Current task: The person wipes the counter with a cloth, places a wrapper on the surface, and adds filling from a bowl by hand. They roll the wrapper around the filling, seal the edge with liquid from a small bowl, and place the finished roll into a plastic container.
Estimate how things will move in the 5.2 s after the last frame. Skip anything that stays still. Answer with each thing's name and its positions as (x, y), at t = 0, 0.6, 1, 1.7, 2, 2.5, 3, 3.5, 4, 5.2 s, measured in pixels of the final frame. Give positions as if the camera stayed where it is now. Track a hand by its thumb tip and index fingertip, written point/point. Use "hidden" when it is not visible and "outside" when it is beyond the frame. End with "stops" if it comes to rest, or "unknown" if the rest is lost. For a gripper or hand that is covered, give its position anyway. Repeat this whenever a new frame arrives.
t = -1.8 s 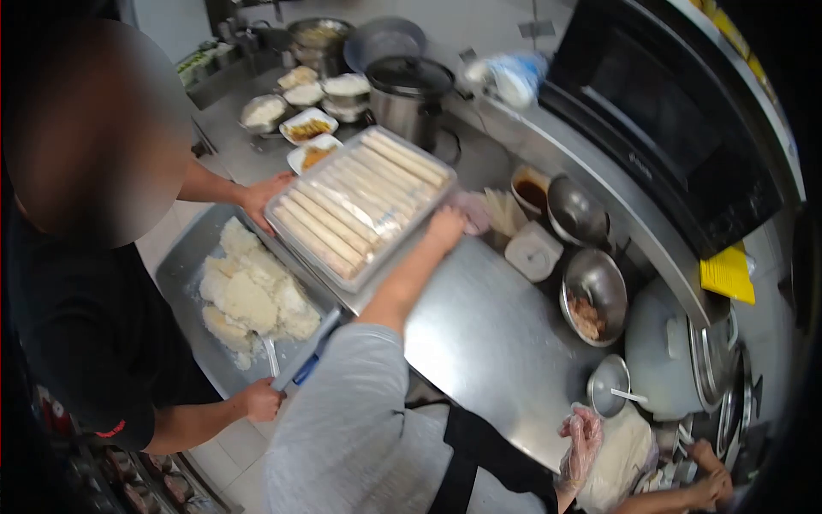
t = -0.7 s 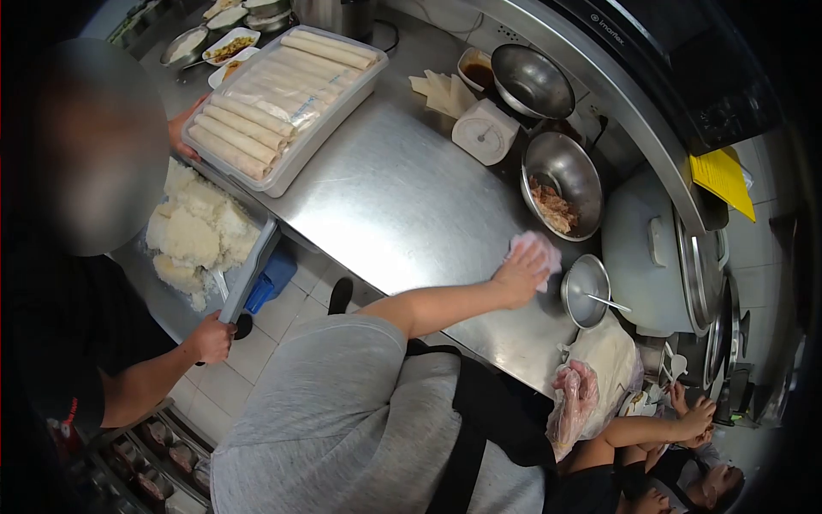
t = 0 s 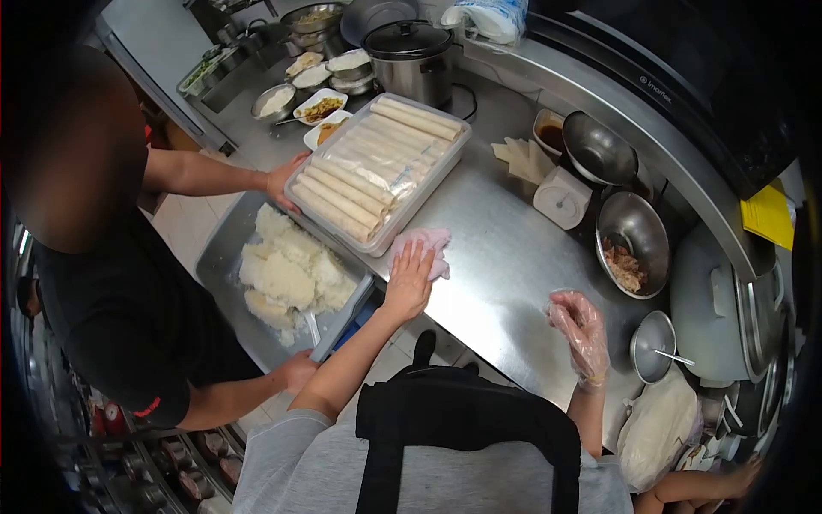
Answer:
pink cloth: (423, 253) (556, 291) (542, 350) (441, 297) (472, 239) (471, 208) (478, 187) stops
left hand: (429, 276)/(430, 246) (561, 319)/(569, 291) (519, 366)/(547, 359) (436, 277)/(427, 287) (472, 220)/(468, 214) (485, 232)/(489, 206) (486, 247)/(484, 201) (444, 281)/(443, 243) (454, 303)/(452, 261) (442, 324)/(447, 299)
right hand: (560, 306)/(557, 295) (613, 369)/(614, 360) (608, 352)/(610, 343) (528, 295)/(526, 282) (592, 313)/(593, 300) (634, 381)/(636, 372) (674, 367)/(678, 360) (627, 455)/(630, 448) (642, 429)/(656, 416) (648, 409)/(665, 395)

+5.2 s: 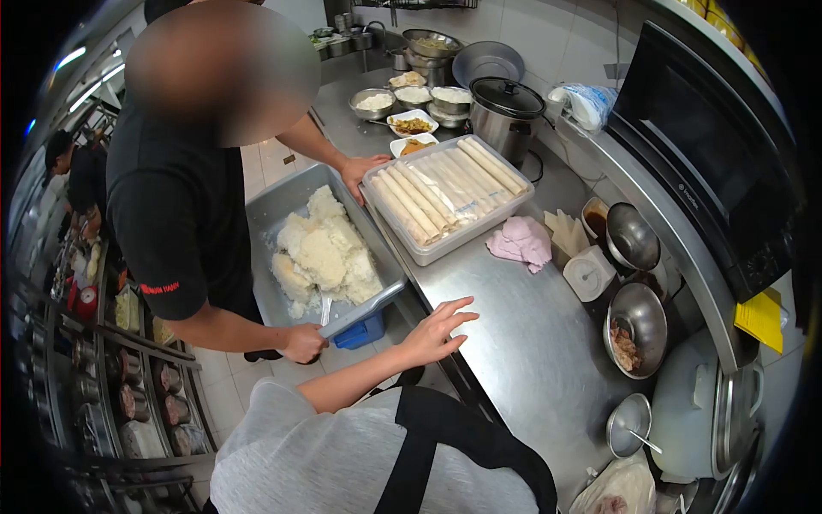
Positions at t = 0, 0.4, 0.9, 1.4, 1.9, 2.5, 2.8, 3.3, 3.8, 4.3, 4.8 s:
left hand: (464, 335)/(476, 314) (451, 358)/(463, 336) (403, 365)/(413, 347) (430, 376)/(444, 359) (405, 371)/(415, 352) (393, 369)/(401, 351) (393, 367)/(403, 350) (400, 373)/(410, 356) unknown
right hand: (607, 486)/(627, 478) (593, 500)/(612, 490) (611, 503)/(620, 500) (597, 508)/(616, 505) (600, 505)/(615, 501) (619, 499)/(627, 496) (614, 502)/(614, 506) (617, 490)/(633, 487) (628, 483)/(632, 481) (643, 498)/(642, 499) outside

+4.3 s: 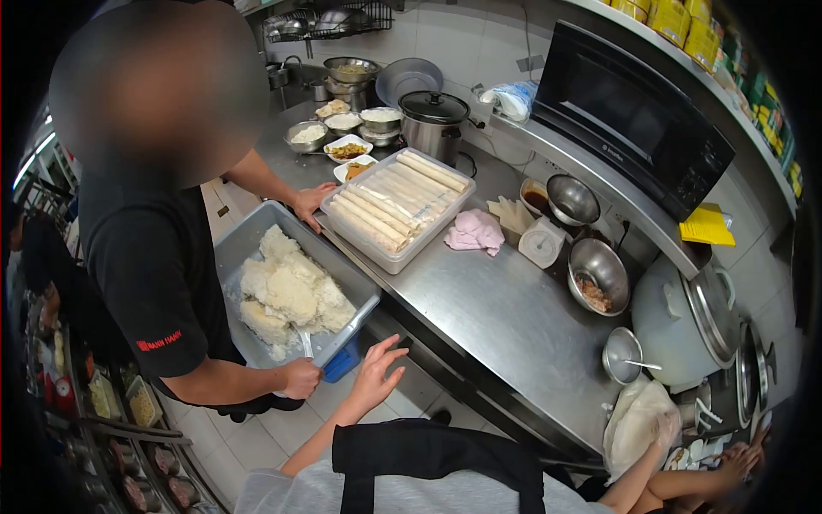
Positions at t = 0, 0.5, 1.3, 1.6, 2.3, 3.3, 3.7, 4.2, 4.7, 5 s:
round thin wrapper: (638, 418) (641, 429) (636, 409) (594, 394) (510, 335) (511, 314) (513, 306) (509, 308) (524, 318) (517, 319)
left hand: (403, 368)/(406, 348) (426, 370)/(434, 351) (454, 374)/(462, 357) (511, 382)/(516, 376) (488, 284)/(523, 306) (475, 303)/(474, 271) (475, 266)/(479, 244) (468, 327)/(476, 318) (476, 329)/(481, 319) (473, 338)/(480, 327)
right hand: (664, 410)/(663, 412) (662, 437)/(665, 433) (670, 394)/(670, 389) (599, 374)/(602, 378) (557, 328)/(539, 325) (550, 341)/(561, 330) (543, 343)/(555, 335) (550, 310)/(556, 307) (563, 332)/(566, 331) (561, 319)/(565, 314)

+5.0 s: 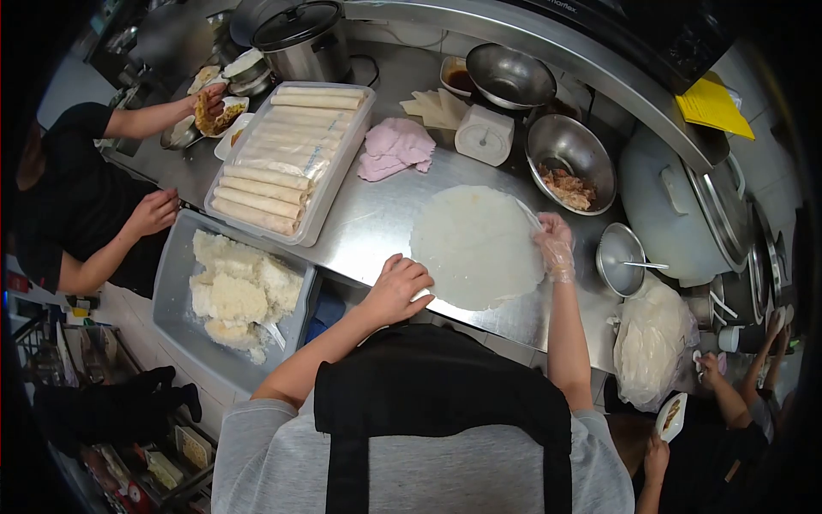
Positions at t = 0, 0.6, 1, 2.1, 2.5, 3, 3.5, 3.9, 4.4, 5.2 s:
left hand: (427, 294)/(431, 277) (416, 263)/(420, 240) (419, 264)/(421, 240) (421, 260)/(422, 237) (421, 254)/(420, 233) (435, 212)/(429, 201) (434, 190)/(428, 178) (419, 225)/(412, 195) (469, 281)/(469, 252) (411, 277)/(411, 258)
right hand: (535, 228)/(539, 219) (519, 208)/(528, 208) (526, 200)/(533, 208) (528, 200)/(536, 211) (527, 201)/(534, 211) (528, 201)/(534, 210) (530, 198)/(533, 208) (537, 226)/(540, 226) (526, 235)/(533, 211) (543, 226)/(545, 211)

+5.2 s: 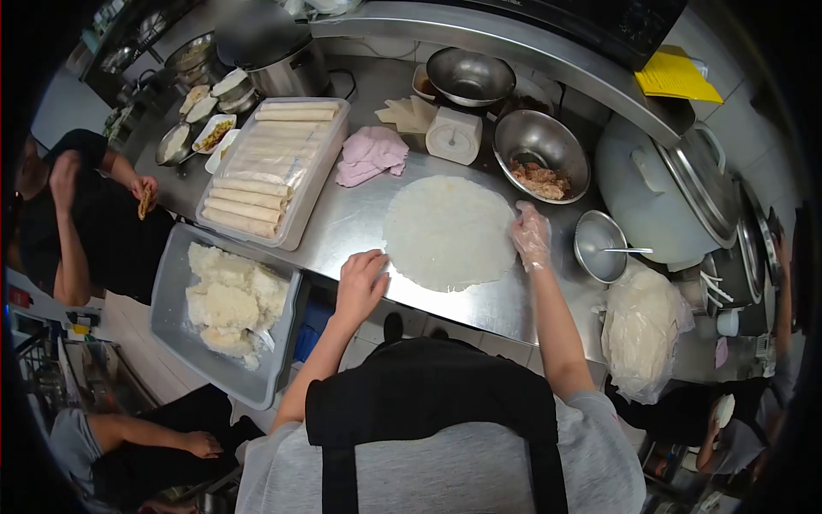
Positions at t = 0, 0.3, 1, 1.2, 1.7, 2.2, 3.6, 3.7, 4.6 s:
handful of meat filling: hidden hidden hidden hidden (539, 174) (529, 178) (466, 80) (464, 79) (465, 88)
left hand: (385, 274)/(385, 255) (390, 267)/(389, 246) (378, 246)/(375, 230) (412, 218)/(417, 203) (505, 162)/(482, 135) (512, 179)/(488, 149) (300, 252)/(303, 236) (291, 257)/(294, 240) (292, 249)/(299, 236)
right hand: (517, 218)/(519, 204) (533, 212)/(534, 213) (522, 170)/(520, 152) (524, 162)/(523, 155) (525, 175)/(519, 157) (504, 164)/(506, 156) (466, 86)/(454, 79) (456, 87)/(449, 78) (555, 65)/(550, 63)

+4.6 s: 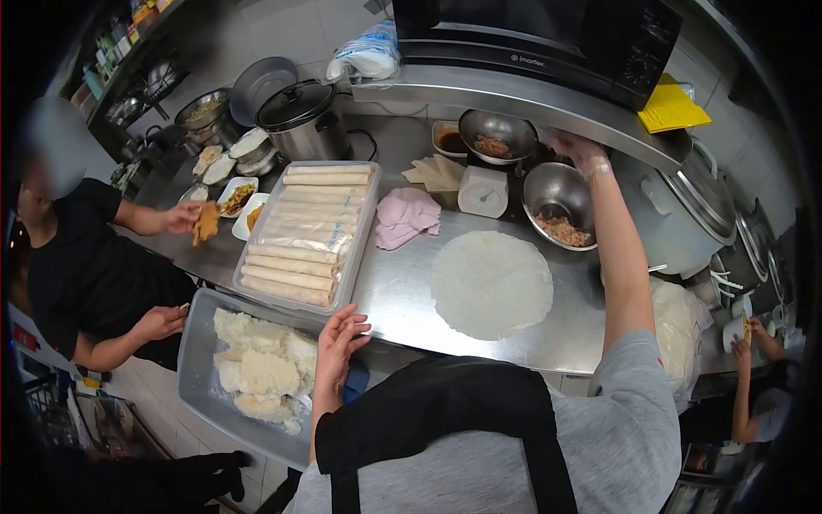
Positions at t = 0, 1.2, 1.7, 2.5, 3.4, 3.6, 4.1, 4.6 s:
medium dark steel bowl: (497, 136) (497, 136) (497, 136) (497, 136) (496, 136) (498, 139) (506, 140) (522, 150)
handful of meat filling: (492, 146) (492, 146) (492, 146) (492, 146) (496, 145) (498, 149) (504, 142) (508, 163)
left hand: (353, 317)/(355, 302) (369, 341)/(370, 325) unknown
right hand: (565, 113)/(560, 112) (575, 171)/(568, 166) (518, 99)/(505, 99) (578, 102)/(562, 98) (510, 114)/(508, 107) (485, 118)/(489, 111) (490, 146)/(490, 132) (496, 162)/(500, 157)

